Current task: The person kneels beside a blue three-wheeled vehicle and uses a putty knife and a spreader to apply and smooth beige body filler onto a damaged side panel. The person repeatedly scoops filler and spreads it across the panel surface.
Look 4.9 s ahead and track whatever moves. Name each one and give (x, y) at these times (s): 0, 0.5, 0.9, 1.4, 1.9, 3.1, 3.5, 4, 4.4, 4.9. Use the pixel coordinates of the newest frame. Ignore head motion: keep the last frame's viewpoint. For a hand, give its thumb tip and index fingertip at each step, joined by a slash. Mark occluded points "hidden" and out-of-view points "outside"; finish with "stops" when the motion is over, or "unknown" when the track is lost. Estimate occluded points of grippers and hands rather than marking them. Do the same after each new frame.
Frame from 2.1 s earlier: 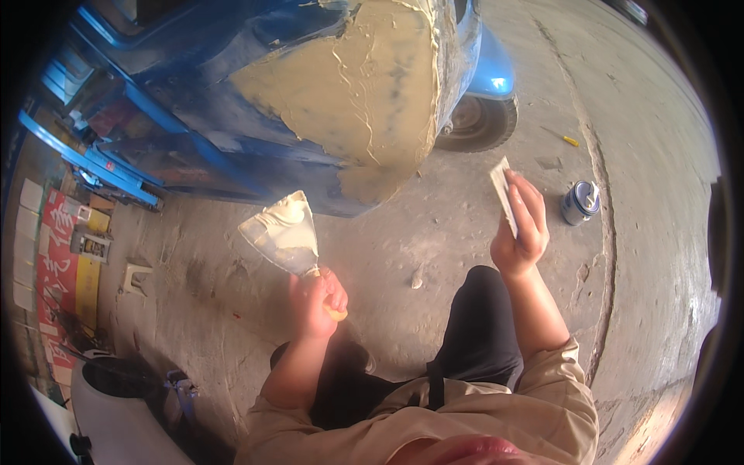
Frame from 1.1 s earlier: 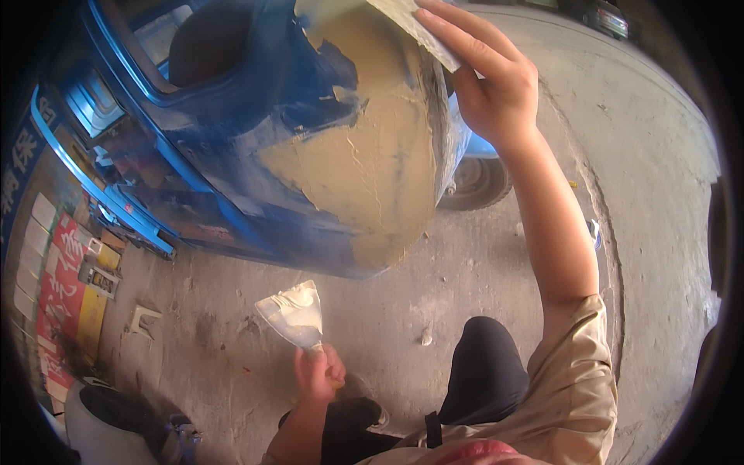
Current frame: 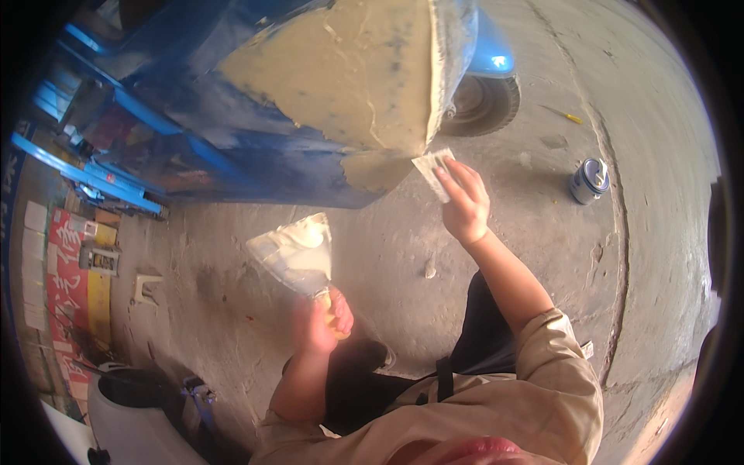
putty knife with yellow handle: (300, 262) (368, 254) (393, 247) (418, 271) (425, 278) (377, 244) (371, 247) (356, 241) stops
flat rectangular filler spreader: (436, 173) (439, 254) (432, 265) (454, 267) (502, 246) (503, 191) (500, 190) hidden hidden outside
left hand: (315, 301)/(334, 300) (357, 289)/(373, 298) (393, 285)/(393, 262) (403, 295)/(412, 263) (394, 306)/(412, 281) (374, 278)/(383, 279) (369, 278)/(378, 279) (357, 274)/(364, 276) (351, 275)/(359, 274) (350, 273)/(357, 270)
right hand: (451, 184)/(444, 170) (450, 258)/(433, 244) (447, 245)/(437, 241) (465, 248)/(449, 245) (517, 239)/(495, 224) (519, 201)/(513, 176) (515, 201)/(512, 175) unknown

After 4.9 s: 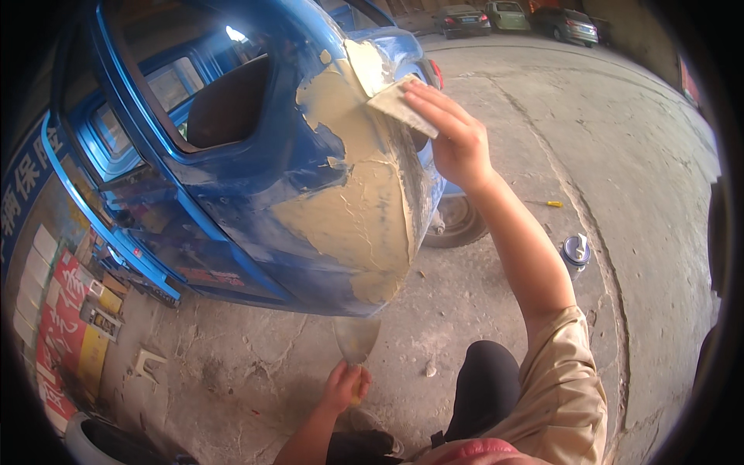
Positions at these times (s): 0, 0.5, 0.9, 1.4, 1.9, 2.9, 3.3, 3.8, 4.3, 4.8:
putty knife with yellow handle: (356, 343) (354, 344) (354, 352) (357, 356) (378, 352) (418, 350) (427, 353) (353, 375) (320, 385) (332, 376)
flat rectangular filler spreader: (403, 106) (378, 76) (398, 122) (408, 163) (448, 252) (441, 346) (466, 329) (462, 170) (404, 170) (396, 142)
left hand: (356, 367)/(362, 365) (355, 368)/(361, 367) (355, 376)/(361, 378) (357, 380)/(363, 383) (368, 375)/(379, 382) (403, 369)/(410, 343) (399, 374)/(410, 352) (365, 401)/(362, 400) (337, 406)/(338, 406) (348, 400)/(348, 400)
right hand: (442, 115)/(412, 88) (421, 94)/(381, 67) (431, 137)/(404, 116) (430, 179)/(411, 160) (462, 279)/(459, 259) (450, 339)/(443, 334) (482, 323)/(462, 319) (473, 180)/(464, 161) (423, 177)/(405, 168) (428, 149)/(407, 135)

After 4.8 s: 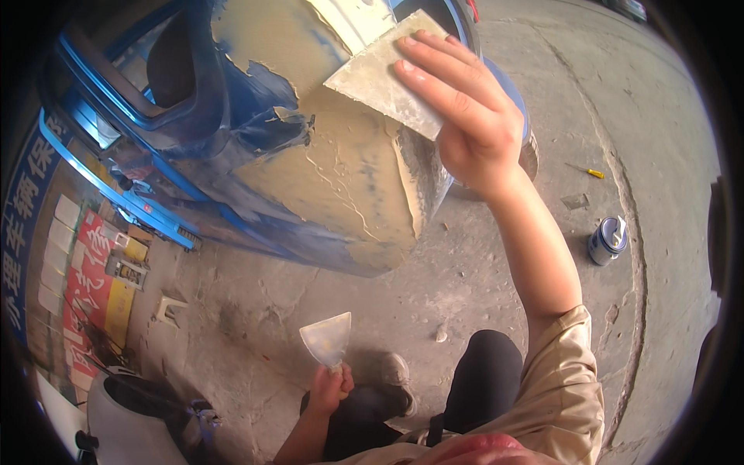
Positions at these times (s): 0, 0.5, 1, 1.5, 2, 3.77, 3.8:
putty knife with yellow handle: (328, 344) (328, 341) (332, 330) (327, 341) (328, 346) (372, 311) (372, 311)
flat rectangular filler spreader: (393, 77) (434, 158) outside (392, 49) (430, 146) outside outside
left hand: (341, 373)/(343, 370) (339, 371)/(343, 371) (343, 358)/(348, 357) (337, 369)/(343, 369) (338, 375)/(344, 375) (363, 332)/(376, 337) (362, 333)/(375, 337)
right hand: (445, 89)/(408, 66) (455, 169)/(438, 155) outside (451, 62)/(396, 35) (450, 158)/(431, 145) (432, 11)/outside (435, 18)/outside

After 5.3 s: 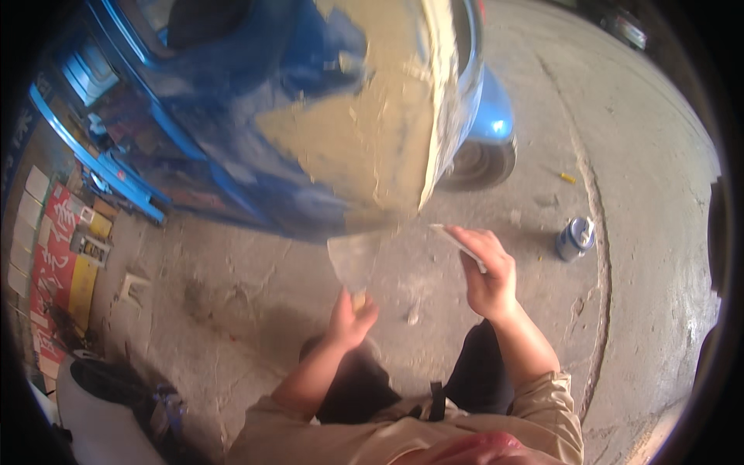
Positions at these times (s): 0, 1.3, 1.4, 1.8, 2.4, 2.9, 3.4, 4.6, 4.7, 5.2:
putty knife with yellow handle: (355, 267) (339, 270) (338, 271) (339, 271) (340, 270) (336, 269) (342, 267) (340, 272) (339, 273) (334, 284)
flat rectangular filler spreader: (459, 246) outside (442, 2) outside outside outside outside outside outside (445, 25)
left hand: (376, 309)/(364, 293) (361, 310)/(350, 302) (361, 310)/(350, 301) (361, 310)/(349, 299) (362, 308)/(350, 300) (361, 310)/(349, 300) (365, 308)/(353, 298) (364, 310)/(351, 304) (363, 312)/(351, 305) (357, 325)/(345, 311)
right hand: (467, 256)/(454, 231) (471, 29)/outside (470, 43)/(452, 2) (492, 9)/outside (494, 9)/outside (472, 26)/outside outside (474, 6)/outside (478, 19)/outside (474, 52)/(450, 17)

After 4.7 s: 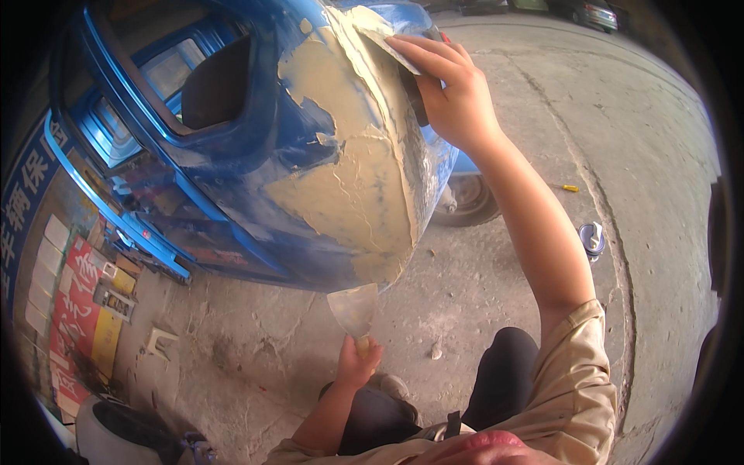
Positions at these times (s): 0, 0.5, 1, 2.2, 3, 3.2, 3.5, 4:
putty knife with yellow handle: (356, 314) (352, 325) (354, 329) (404, 318) (407, 323) (419, 324) (426, 327) (436, 323)
flat rectangular filler spreader: (391, 51) (401, 83) (410, 108) (443, 337) (454, 336) (458, 355) (510, 293) (494, 310)
left hand: (381, 347)/(369, 342) (377, 360)/(365, 349) (379, 365)/(366, 352) (393, 341)/(399, 354) (394, 341)/(418, 349) (409, 343)/(424, 347) (413, 346)/(427, 355) (416, 339)/(431, 350)
right hand: (428, 69)/(395, 44) (432, 99)/(401, 76) (445, 127)/(413, 106) (472, 332)/(452, 323) (464, 319)/(446, 311) (467, 328)/(454, 326) (521, 296)/(513, 284) (496, 331)/(490, 311)

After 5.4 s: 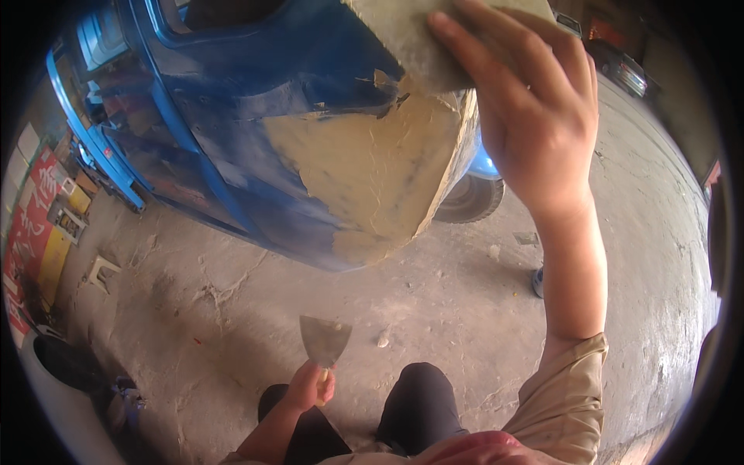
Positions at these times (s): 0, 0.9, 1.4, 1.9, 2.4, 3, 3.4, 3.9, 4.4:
putty knife with yellow handle: (325, 345) (331, 346) (338, 343) (332, 343) (328, 332) (344, 312) (327, 298) (317, 309) (300, 309)
flat rectangular filler spreader: (424, 41) (457, 60) (429, 192) (410, 235) (393, 261) (399, 335) (392, 321) (567, 133) (477, 20)
left hand: (316, 365)/(333, 370) (313, 360)/(331, 370) (321, 353)/(336, 364) (316, 355)/(331, 364) (311, 347)/(329, 354) (322, 320)/(337, 333) (309, 316)/(329, 328) (300, 326)/(318, 334) (286, 325)/(305, 332)
right hand: (483, 57)/(452, 16) (503, 92)/(470, 45) (449, 219)/(434, 192) (417, 255)/(408, 234) (401, 284)/(391, 262) (405, 346)/(396, 330) (402, 332)/(391, 314) (558, 161)/(572, 135) (520, 54)/(498, 14)

